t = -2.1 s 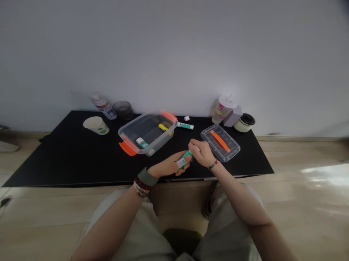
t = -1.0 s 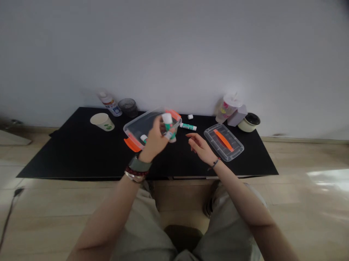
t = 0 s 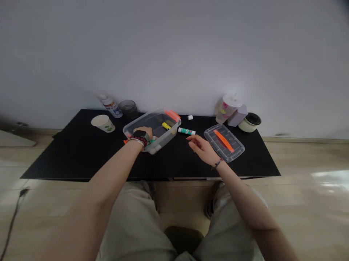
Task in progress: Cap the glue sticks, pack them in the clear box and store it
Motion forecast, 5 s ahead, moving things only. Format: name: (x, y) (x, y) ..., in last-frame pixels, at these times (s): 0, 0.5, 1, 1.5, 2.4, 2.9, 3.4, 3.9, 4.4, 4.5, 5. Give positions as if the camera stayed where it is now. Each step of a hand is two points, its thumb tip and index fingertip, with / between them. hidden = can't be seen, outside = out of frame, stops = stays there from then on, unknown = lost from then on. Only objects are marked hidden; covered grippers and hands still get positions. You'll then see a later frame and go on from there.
green and white glue stick: (187, 131) (187, 131) (181, 137) (182, 143) (178, 143) (184, 146) (184, 155) (188, 160) (188, 163) stops
small white glue stick cap: (190, 117) (190, 117) (190, 117) (190, 117) (191, 126) (195, 136) (193, 147) (197, 153) hidden hidden hidden
right hand: (189, 143)/(187, 141) (197, 137)/(197, 134) (188, 142)/(189, 138) (193, 119)/(192, 118) (193, 128)/(191, 124) (195, 139)/(195, 132) (191, 150)/(195, 145) (199, 144)/(195, 153) (195, 148)/(195, 157) (194, 151)/(195, 158) (192, 152)/(193, 159)

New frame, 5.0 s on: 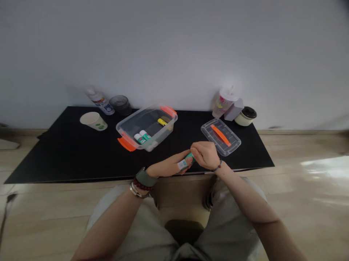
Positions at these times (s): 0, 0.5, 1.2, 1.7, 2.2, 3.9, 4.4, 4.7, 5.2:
green and white glue stick: (185, 161) (188, 156) (152, 119) (154, 129) (154, 133) (196, 146) stops
clear plastic box with orange latches: (147, 129) (147, 129) (147, 129) (147, 129) (147, 129) hidden (182, 140) stops
clear lid with orange handle: (221, 136) (221, 136) (221, 136) (221, 136) (221, 136) (220, 136) (222, 135) (240, 125) (225, 117)
left hand: (192, 157)/(192, 163) (193, 153)/(191, 159) (155, 118)/(144, 103) (159, 131)/(153, 124) (159, 134)/(153, 131) unknown
right hand: (190, 148)/(191, 154) (190, 144)/(191, 148) (196, 140)/(196, 135) (194, 142)/(194, 136) (196, 141)/(195, 136) (225, 134)/(227, 133) (224, 138)/(226, 136) (237, 130)/(237, 129) (218, 131)/(219, 116)

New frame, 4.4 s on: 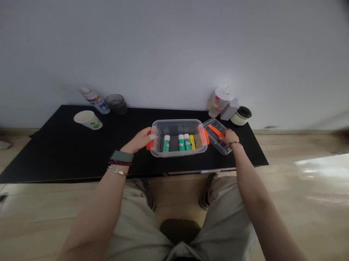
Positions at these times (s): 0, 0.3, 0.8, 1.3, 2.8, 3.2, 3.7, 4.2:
clear lid with orange handle: (218, 135) (236, 124) (220, 116) (193, 122) (181, 135) (181, 135) (182, 134) (183, 128)
right hand: (219, 137)/(222, 136) (232, 129)/(232, 128) (212, 130)/(214, 116) (200, 132)/(201, 126) (187, 138)/(182, 131) (192, 135)/(187, 127) (204, 130)/(206, 127) (203, 128)/(208, 121)

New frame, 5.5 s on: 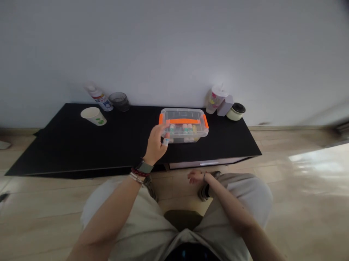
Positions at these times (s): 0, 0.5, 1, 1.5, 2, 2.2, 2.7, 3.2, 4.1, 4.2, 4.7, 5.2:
clear plastic box with orange latches: (184, 128) (184, 128) (184, 128) (183, 128) (184, 128) (191, 133) (213, 179) (206, 180) (196, 182) (196, 182) (192, 171) hidden
clear lid with orange handle: (184, 122) (184, 122) (184, 122) (183, 121) (184, 122) (191, 128) (214, 173) (206, 177) (195, 181) (196, 181) (191, 167) hidden
pale pink drawer with handle: (209, 162) (214, 168) (224, 188) (219, 201) (216, 207) (218, 210) (222, 216) (221, 218) (219, 207) (219, 206) (219, 181) (217, 165)
left hand: (168, 134)/(170, 125) (179, 164)/(184, 161) (191, 180)/(193, 171) (190, 192)/(193, 186) (191, 203)/(195, 196) (189, 206)/(195, 197) (185, 209)/(193, 202) (186, 215)/(193, 207) (186, 209)/(192, 199) (186, 206)/(192, 193) (183, 181)/(189, 163) (182, 164)/(186, 152)

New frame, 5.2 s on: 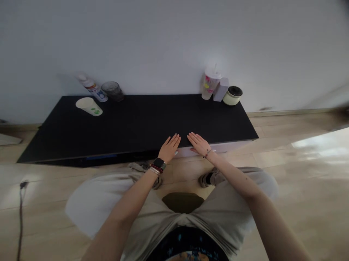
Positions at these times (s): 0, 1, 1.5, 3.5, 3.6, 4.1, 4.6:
pale pink drawer with handle: (211, 149) (205, 148) (205, 148) (205, 148) (205, 148) (206, 150) (209, 167)
left hand: (178, 150)/(181, 138) (178, 146)/(180, 139) (134, 105)/(135, 93) (182, 156)/(181, 156) (180, 157)/(179, 156) (177, 161)/(180, 155) (180, 175)/(185, 169)
right hand: (191, 149)/(187, 137) (189, 135)/(190, 131) (204, 106)/(200, 93) (188, 156)/(191, 163) (194, 151)/(194, 157) (194, 156)/(196, 154) (190, 158)/(189, 156)

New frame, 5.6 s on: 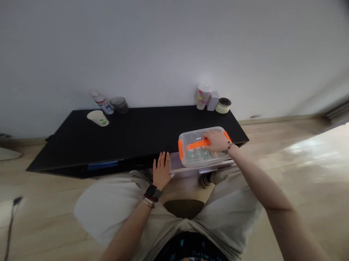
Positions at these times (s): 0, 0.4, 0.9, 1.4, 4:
clear plastic box with orange latches: (204, 149) (191, 135) (176, 126) (177, 125) (146, 116)
clear lid with orange handle: (204, 144) (190, 128) (174, 120) (175, 119) (196, 118)
pale pink drawer with handle: (206, 168) (197, 155) stops
left hand: (173, 171)/(169, 154) (163, 138)/(164, 137) (156, 123)/(155, 122) (155, 123)/(155, 122) (150, 128)/(154, 123)
right hand: (202, 140)/(205, 138) (192, 132)/(191, 129) (190, 117)/(193, 117) (193, 114)/(192, 113) (155, 106)/(156, 101)

